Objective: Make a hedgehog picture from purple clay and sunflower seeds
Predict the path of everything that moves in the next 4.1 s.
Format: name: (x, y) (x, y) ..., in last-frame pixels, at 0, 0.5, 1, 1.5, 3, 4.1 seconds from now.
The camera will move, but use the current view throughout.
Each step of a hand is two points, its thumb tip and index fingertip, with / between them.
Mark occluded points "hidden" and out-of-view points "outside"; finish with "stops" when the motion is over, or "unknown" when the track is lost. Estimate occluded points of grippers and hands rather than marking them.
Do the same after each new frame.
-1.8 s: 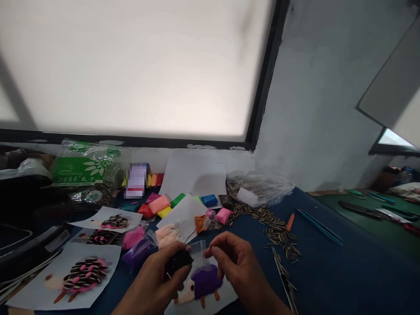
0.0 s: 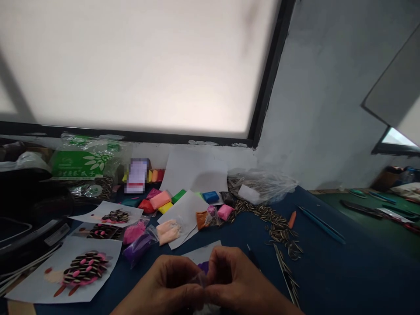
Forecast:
bag of black clay: (192, 287) (186, 298) (184, 292) (190, 260) (171, 236) (167, 237)
paper with purple clay hedgehog: (201, 267) (201, 267) (201, 267) (201, 267) (201, 282) (203, 282)
left hand: (210, 291)/(207, 291) (204, 264)/(201, 280) (202, 261)/(195, 277) (199, 267)/(191, 272) (162, 235)/(172, 226) (181, 259)/(191, 262)
right hand: (202, 304)/(211, 283) (200, 290)/(204, 276) (198, 279)/(204, 291) (203, 250)/(211, 268) (225, 245)/(214, 245) (235, 237)/(224, 227)

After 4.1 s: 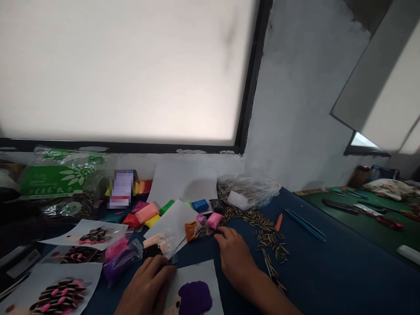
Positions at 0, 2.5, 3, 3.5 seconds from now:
bunch of sunflower seeds: (244, 216) (221, 238) (229, 243) (229, 243)
right hand: (225, 244)/(214, 235) (216, 229)/(215, 220) (250, 289)/(250, 298) unknown

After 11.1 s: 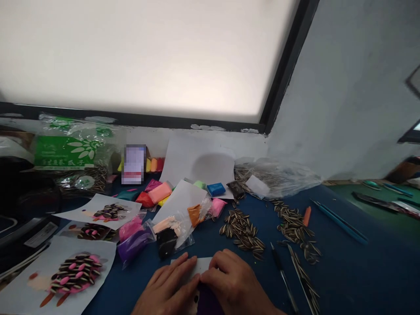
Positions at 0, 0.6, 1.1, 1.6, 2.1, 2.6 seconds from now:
bag of purple clay: (135, 244) (135, 244) (135, 244) (135, 244) (142, 241) (174, 255)
paper with purple clay hedgehog: (205, 294) (209, 294) (210, 313) stops
single sunflower seed: (200, 281) (219, 249) (228, 251) (227, 250) (230, 252) (230, 254)
left hand: (194, 311)/(201, 276) (193, 311)/(202, 266) (162, 262)/(175, 249) (144, 238)/(156, 221) (153, 235)/(149, 208) (179, 249)/(178, 239)
right hand: (201, 287)/(201, 287) (229, 251)/(217, 256) (241, 254)/(228, 257) (233, 258)/(225, 270) (238, 256)/(237, 273) (239, 263)/(231, 266)

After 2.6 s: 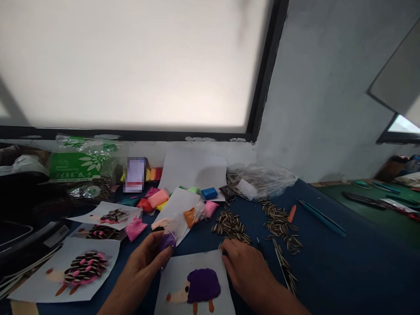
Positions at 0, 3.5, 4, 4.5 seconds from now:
bag of purple clay: (167, 241) (184, 284) (182, 284) (165, 267)
right hand: (227, 254)/(220, 258) (198, 300)/(190, 297) (202, 295)/(191, 297) (213, 274)/(208, 274)

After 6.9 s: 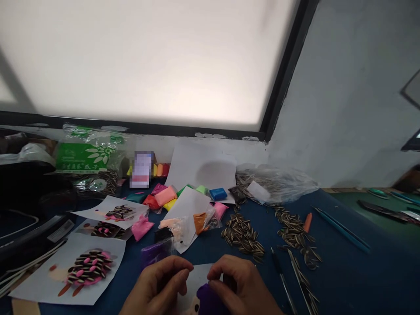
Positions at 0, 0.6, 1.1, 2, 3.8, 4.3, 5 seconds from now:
small piece of purple clay: (209, 282) (202, 288) (200, 289) (201, 289) hidden hidden (219, 272)
left hand: (196, 267)/(193, 277) (182, 272)/(190, 280) stops
right hand: (214, 282)/(209, 287) (209, 286)/(202, 287) (208, 285)/(200, 289) (207, 288)/(203, 292) (227, 273)/(213, 253) unknown

